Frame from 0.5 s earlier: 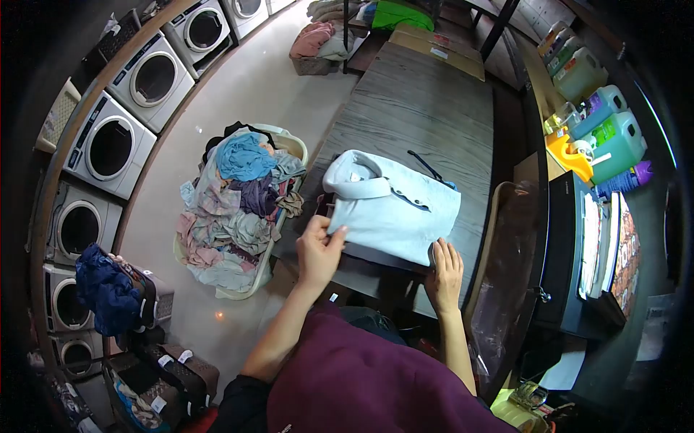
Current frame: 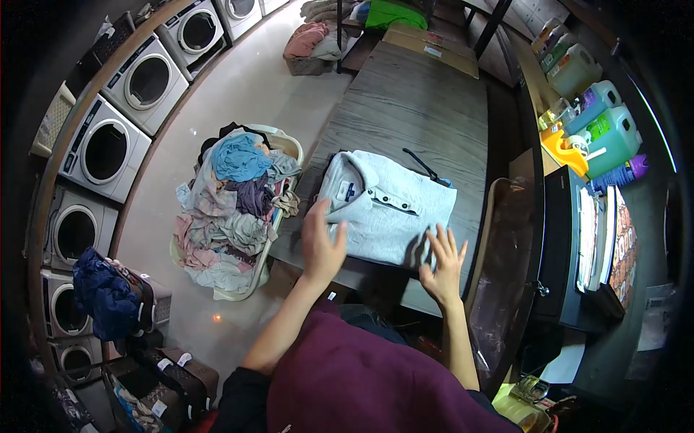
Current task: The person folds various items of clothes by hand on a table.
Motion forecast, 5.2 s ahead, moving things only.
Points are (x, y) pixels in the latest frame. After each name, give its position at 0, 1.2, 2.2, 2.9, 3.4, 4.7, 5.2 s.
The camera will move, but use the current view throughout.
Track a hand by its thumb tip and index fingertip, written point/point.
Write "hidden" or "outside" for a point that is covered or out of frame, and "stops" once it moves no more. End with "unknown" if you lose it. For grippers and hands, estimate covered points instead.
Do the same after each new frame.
pastel plaid shorts: (215, 199) (215, 199) (191, 207) (178, 153) (340, 224) (236, 255) (210, 203)
left hand: (343, 223)/(329, 201) (348, 249)/(339, 217) (213, 223)/(207, 192) (139, 177)/(137, 159) (282, 210)/(280, 194) (143, 165)/(144, 153) (154, 89)/(179, 97)
right hand: (428, 264)/(430, 233) (380, 188)/(399, 171) (242, 219)/(253, 189) (453, 130)/(460, 104) (439, 221)/(449, 211) (456, 301)/(467, 266) (366, 60)/(393, 57)

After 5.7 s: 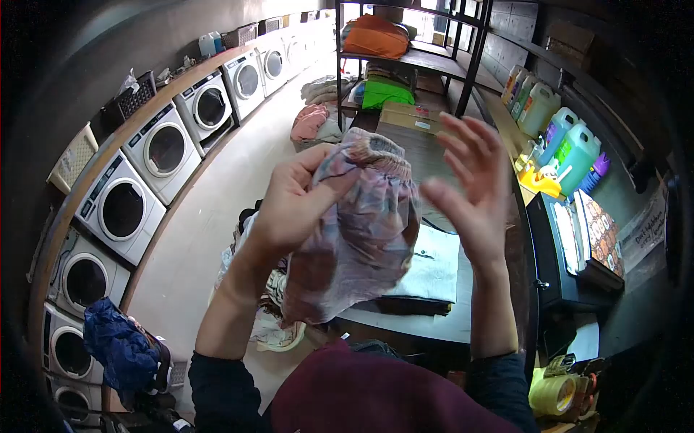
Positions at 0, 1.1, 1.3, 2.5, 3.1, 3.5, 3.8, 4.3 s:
pastel plaid shorts: (352, 233) (417, 273) (416, 272) (404, 272) (403, 276) (406, 285) (428, 282) (450, 229)
left hand: (355, 176)/(367, 155) (381, 309)/(385, 302) (378, 254)/(374, 249) (368, 244)/(362, 241) (377, 247)/(362, 242) (380, 258)/(368, 248) (380, 276)/(384, 257) (383, 241)/(374, 231)
right hand: (420, 186)/(471, 119) (458, 308)/(458, 302) (461, 267)/(465, 264) (443, 249)/(456, 242) (447, 250)/(455, 251) (447, 290)/(447, 286) (477, 255)/(475, 252) (535, 249)/(541, 219)

